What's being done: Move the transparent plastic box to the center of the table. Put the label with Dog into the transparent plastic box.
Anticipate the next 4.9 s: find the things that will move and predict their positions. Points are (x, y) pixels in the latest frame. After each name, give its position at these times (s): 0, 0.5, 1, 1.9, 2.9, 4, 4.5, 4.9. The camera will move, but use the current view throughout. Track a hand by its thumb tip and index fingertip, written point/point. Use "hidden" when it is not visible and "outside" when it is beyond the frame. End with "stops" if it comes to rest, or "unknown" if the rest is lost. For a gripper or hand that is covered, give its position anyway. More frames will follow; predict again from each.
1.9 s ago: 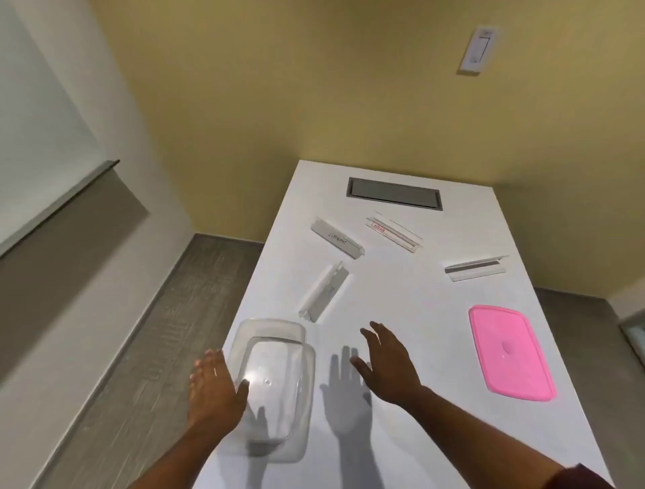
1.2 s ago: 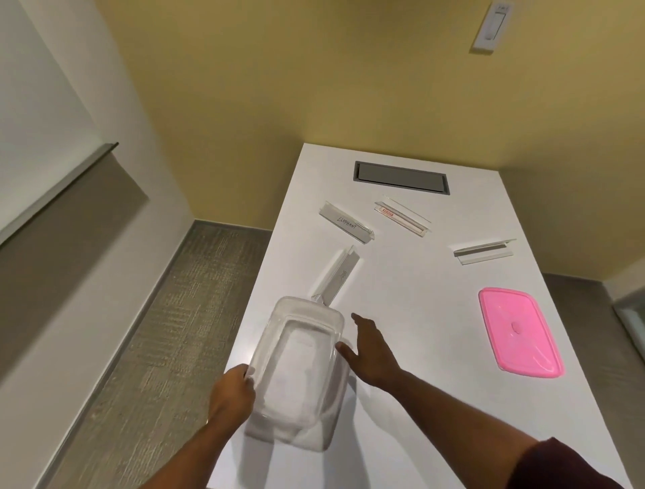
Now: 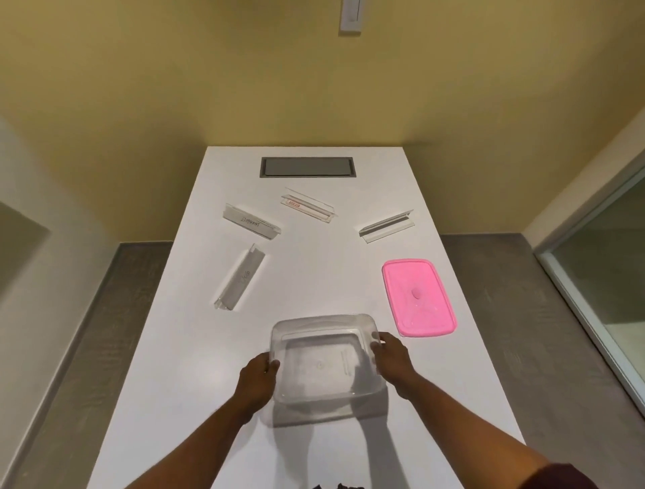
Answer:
Dog label: (240, 277) (240, 277) (240, 277) (240, 277) (238, 275) (326, 328) (330, 357) (326, 369)
left hand: (275, 362)/(280, 368) (273, 362)/(281, 367) (278, 357)/(278, 353) (213, 309)/(217, 317) (204, 288)/(214, 292) (289, 323)/(288, 311) (294, 351)/(295, 335) (281, 370)/(279, 369)
right hand: (376, 344)/(373, 336) (377, 346)/(370, 340) (374, 345)/(374, 342) (297, 265)/(303, 264) (250, 243)/(256, 237) (366, 329)/(363, 314) (369, 350)/(365, 335) (372, 360)/(369, 357)

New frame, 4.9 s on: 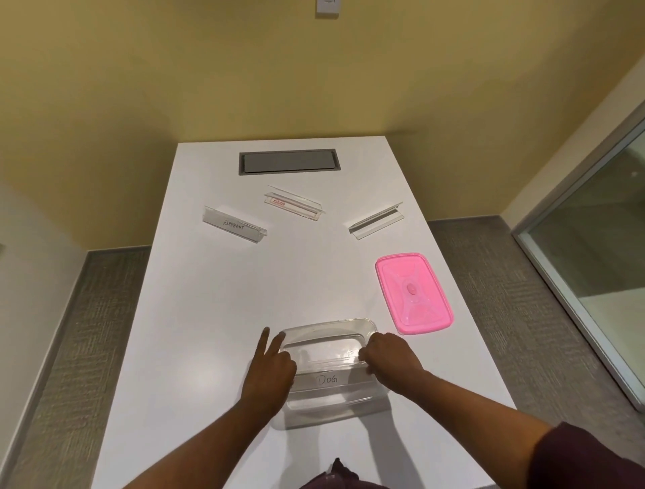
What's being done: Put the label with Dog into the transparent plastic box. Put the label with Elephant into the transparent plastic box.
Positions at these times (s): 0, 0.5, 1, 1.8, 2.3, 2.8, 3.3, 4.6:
Dog label: (329, 378) (328, 387) (331, 391) stops
Elephant label: (235, 224) (235, 224) (235, 224) (235, 224) (235, 224) (235, 224) (233, 224) (315, 327)
left hand: (282, 385)/(280, 384) (282, 382)/(280, 389) (288, 385)/(290, 381) (304, 358)/(303, 360) (251, 286)/(254, 287) (205, 230)/(200, 229) (207, 216)/(200, 204) (272, 336)/(269, 322)
right hand: (376, 366)/(372, 362) (388, 366)/(381, 372) (379, 369)/(374, 369) (341, 342)/(343, 345) (312, 271)/(310, 275) (258, 233)/(269, 231) (264, 236)/(263, 233) (347, 328)/(347, 303)

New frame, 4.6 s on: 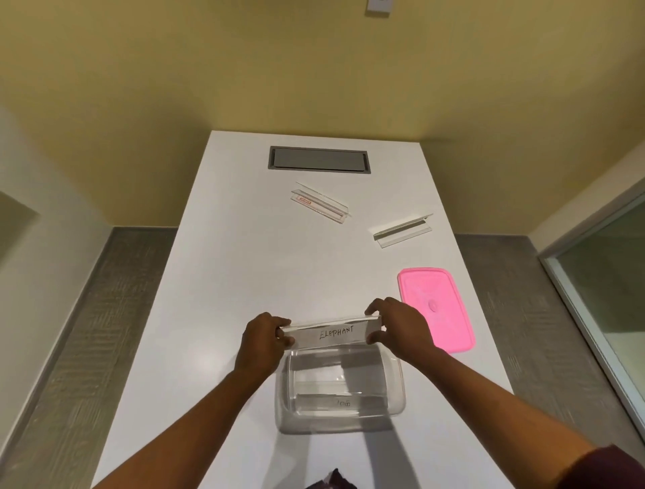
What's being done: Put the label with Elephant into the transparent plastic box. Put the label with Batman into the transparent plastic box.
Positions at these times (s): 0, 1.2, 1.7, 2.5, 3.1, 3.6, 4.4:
Elephant label: (333, 334) (345, 367) stops
left hand: (290, 339)/(288, 323) (301, 376)/(294, 376) (292, 359)/(297, 369) (293, 358)/(297, 363) (309, 333)/(307, 339) (285, 288)/(283, 283) (278, 284)/(269, 263)
right hand: (366, 340)/(369, 314) (408, 370)/(396, 373) (404, 383)/(392, 382) (392, 367)/(380, 363) (358, 343)/(359, 335) (353, 285)/(353, 283) (349, 203)/(344, 213)

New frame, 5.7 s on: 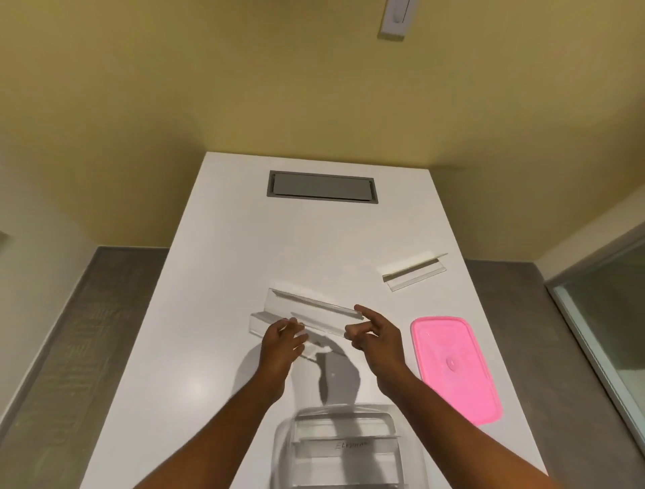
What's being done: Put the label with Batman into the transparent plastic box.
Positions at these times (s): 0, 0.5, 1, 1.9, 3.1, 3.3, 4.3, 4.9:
Batman label: (314, 312) (313, 340) (330, 379) (349, 436) outside stops
left hand: (297, 324)/(296, 323) (329, 343)/(316, 339) (326, 396)/(318, 350) (330, 444)/(328, 410) outside/(323, 464) outside/(324, 466) (343, 422)/(347, 418) (307, 353)/(302, 323)
right hand: (353, 338)/(355, 310) (339, 393)/(344, 375) (364, 388)/(360, 376) (374, 439)/(367, 401) outside/(363, 459) outside/(362, 461) (378, 422)/(377, 424) (400, 294)/(402, 304)

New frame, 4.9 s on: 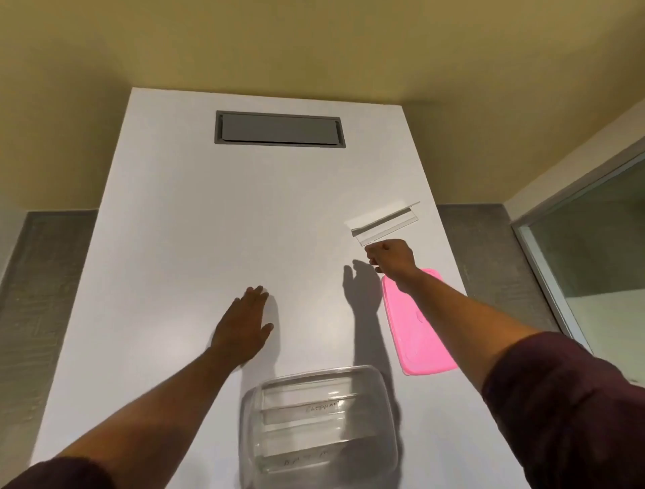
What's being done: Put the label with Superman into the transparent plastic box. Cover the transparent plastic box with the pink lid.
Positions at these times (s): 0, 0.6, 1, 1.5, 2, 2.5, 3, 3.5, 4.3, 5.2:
Superman label: (385, 223) (385, 219) (384, 220) (350, 280) (332, 341) (315, 404) (318, 415) (317, 410) (319, 403) (323, 403)
left hand: (270, 321)/(263, 289) (263, 318)/(255, 289) (267, 322)/(255, 286) (298, 305)/(294, 310) (312, 381)/(307, 376) (289, 431)/(287, 421) (290, 431)/(297, 405) (286, 418)/(292, 403) (283, 415)/(293, 397) (377, 336)/(381, 329)
right hand: (369, 251)/(371, 262) (369, 221)/(372, 230) (371, 235)/(375, 231) (347, 311)/(347, 315) (321, 405)/(321, 403) (359, 417)/(354, 395) (361, 427)/(337, 404) (360, 415)/(348, 415) (360, 403)/(341, 391) (425, 355)/(430, 340)

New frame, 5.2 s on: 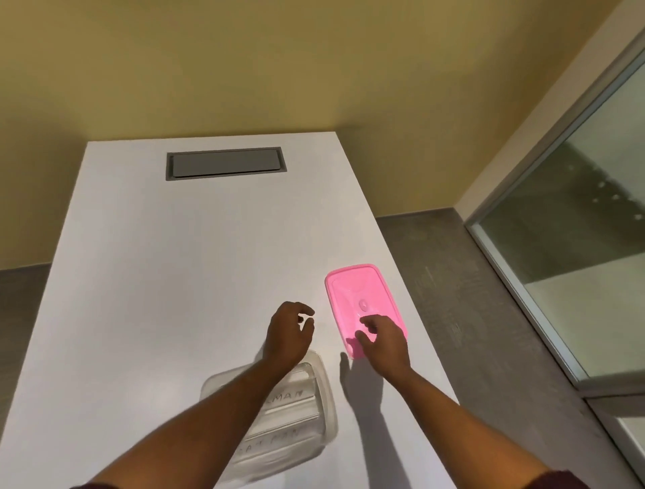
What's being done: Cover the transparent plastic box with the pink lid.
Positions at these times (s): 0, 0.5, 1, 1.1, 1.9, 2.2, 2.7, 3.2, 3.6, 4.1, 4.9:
pink lid: (364, 308) (364, 309) (368, 313) (368, 316) (301, 322) (261, 342) (249, 370) (264, 413) (268, 419) (269, 413) (272, 409)
left hand: (308, 320)/(312, 313) (345, 319)/(327, 314) (358, 323)/(341, 317) (357, 327)/(340, 320) (228, 301)/(266, 315) (210, 348)/(217, 336) (184, 357)/(196, 354) (199, 418)/(198, 429) (205, 425)/(203, 433) (206, 415)/(203, 425) (211, 413)/(197, 424)
right hand: (357, 333)/(361, 320) (384, 327)/(396, 316) (399, 329)/(404, 320) (404, 326)/(404, 318) (353, 336)/(341, 329) (315, 377)/(306, 346) (304, 344)/(310, 325) (317, 387)/(318, 371) (317, 387)/(320, 373) (319, 378)/(322, 366) (324, 376)/(322, 372)

